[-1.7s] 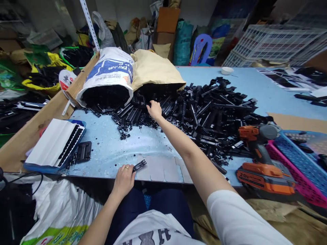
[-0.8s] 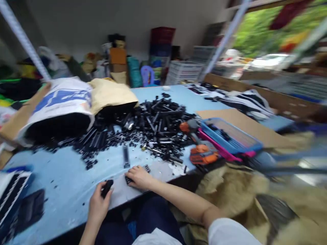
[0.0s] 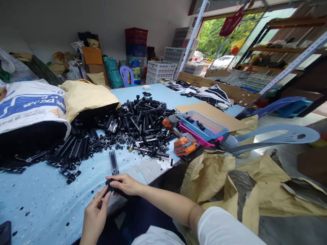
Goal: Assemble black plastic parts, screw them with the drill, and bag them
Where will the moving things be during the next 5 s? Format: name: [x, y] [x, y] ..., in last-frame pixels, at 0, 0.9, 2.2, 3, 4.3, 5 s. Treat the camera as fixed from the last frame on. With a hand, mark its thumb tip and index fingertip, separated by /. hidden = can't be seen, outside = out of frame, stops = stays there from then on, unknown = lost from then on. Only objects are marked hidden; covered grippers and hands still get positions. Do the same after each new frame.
short black plastic strut: [107, 191] hidden [97, 205] hidden hidden [97, 212]
black plastic channel piece: [117, 188] [110, 186] [107, 190] [106, 193] [104, 200] [105, 196]
black plastic channel piece: [113, 163] [113, 163] [113, 163] [113, 163] [113, 163] [119, 157]
long black plastic arm: hidden hidden hidden [130, 129] [124, 187] [126, 184]
right hand: [111, 184]/[105, 179] [101, 191]/[100, 175] [109, 164]/[108, 159] [126, 133]/[130, 131] [122, 190]/[123, 185] [116, 148]/[118, 146]

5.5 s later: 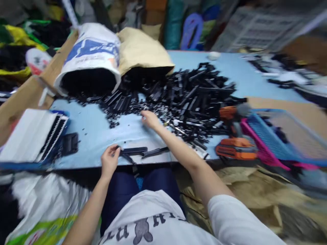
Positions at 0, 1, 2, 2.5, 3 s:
left hand: [119, 149]/[117, 146] [124, 153]/[125, 148] [146, 156]/[142, 146] [147, 157]/[142, 148] [143, 158]/[138, 154]
right hand: [143, 118]/[141, 116] [150, 146]/[149, 146] [149, 155]/[145, 148] [150, 156]/[145, 149] [152, 158]/[156, 151]

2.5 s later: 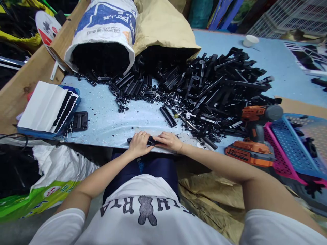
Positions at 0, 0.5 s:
left hand: [153, 147]/[150, 137] [149, 146]/[144, 142]
right hand: [156, 146]/[153, 138] [158, 148]/[163, 142]

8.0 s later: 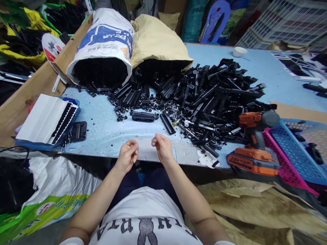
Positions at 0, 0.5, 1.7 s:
black plastic channel piece: [168, 123] [165, 121] [152, 145]
left hand: [136, 143]/[137, 142] [121, 113]/[116, 113] [142, 143]/[144, 136]
right hand: [155, 134]/[155, 141] [164, 123]/[166, 123] [150, 145]/[146, 135]

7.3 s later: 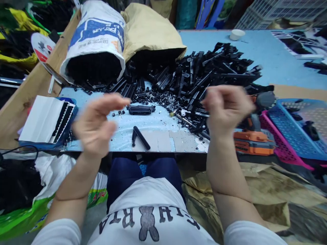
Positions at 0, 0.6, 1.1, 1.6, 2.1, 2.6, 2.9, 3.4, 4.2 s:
black plastic channel piece: [142, 137] [142, 140] [142, 140] [138, 140] [138, 140] [136, 142] [136, 142] [144, 137] [145, 136]
long black plastic arm: hidden [190, 105] [181, 110] [169, 141] [163, 144] [162, 141] [162, 140] [165, 142] [165, 142]
left hand: [132, 127]/[134, 111] [146, 143]/[149, 137] [148, 143]/[151, 138] [147, 141]/[148, 135] [149, 144]/[149, 137] [150, 147]/[147, 138] [151, 145]/[148, 137] [116, 116]/[117, 115] [133, 131]/[131, 134]
right hand: [200, 97]/[198, 98] [190, 113]/[188, 110] [182, 113]/[180, 109] [160, 145]/[164, 140] [156, 148]/[158, 145] [154, 145]/[154, 141] [154, 143]/[154, 138] [164, 121]/[165, 118] [161, 124]/[162, 121]

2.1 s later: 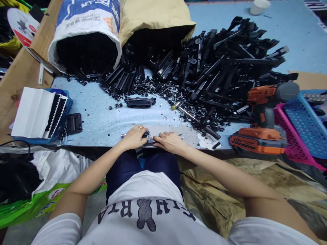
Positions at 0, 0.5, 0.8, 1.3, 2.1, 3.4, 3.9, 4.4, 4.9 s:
black plastic channel piece: [136, 135] [133, 138] [133, 138] [143, 132] [143, 131] [147, 133] [146, 133] [148, 130] [147, 152]
long black plastic arm: [161, 141] [161, 138] [161, 137] [165, 138] [165, 138] [162, 136] [164, 136] [163, 134] [161, 155]
left hand: [147, 140]/[148, 132] [148, 144]/[145, 134] [149, 141]/[146, 133] [112, 110]/[114, 108] [130, 127]/[128, 130] [148, 138]/[147, 129] [154, 140]/[152, 129] [151, 138]/[148, 129] [144, 148]/[138, 149]
right hand: [154, 144]/[157, 141] [153, 142]/[152, 137] [152, 140]/[153, 134] [164, 115]/[165, 112] [161, 119]/[161, 116] [157, 132]/[154, 133] [159, 140]/[154, 132] [160, 138]/[168, 132] [161, 159]/[169, 150]

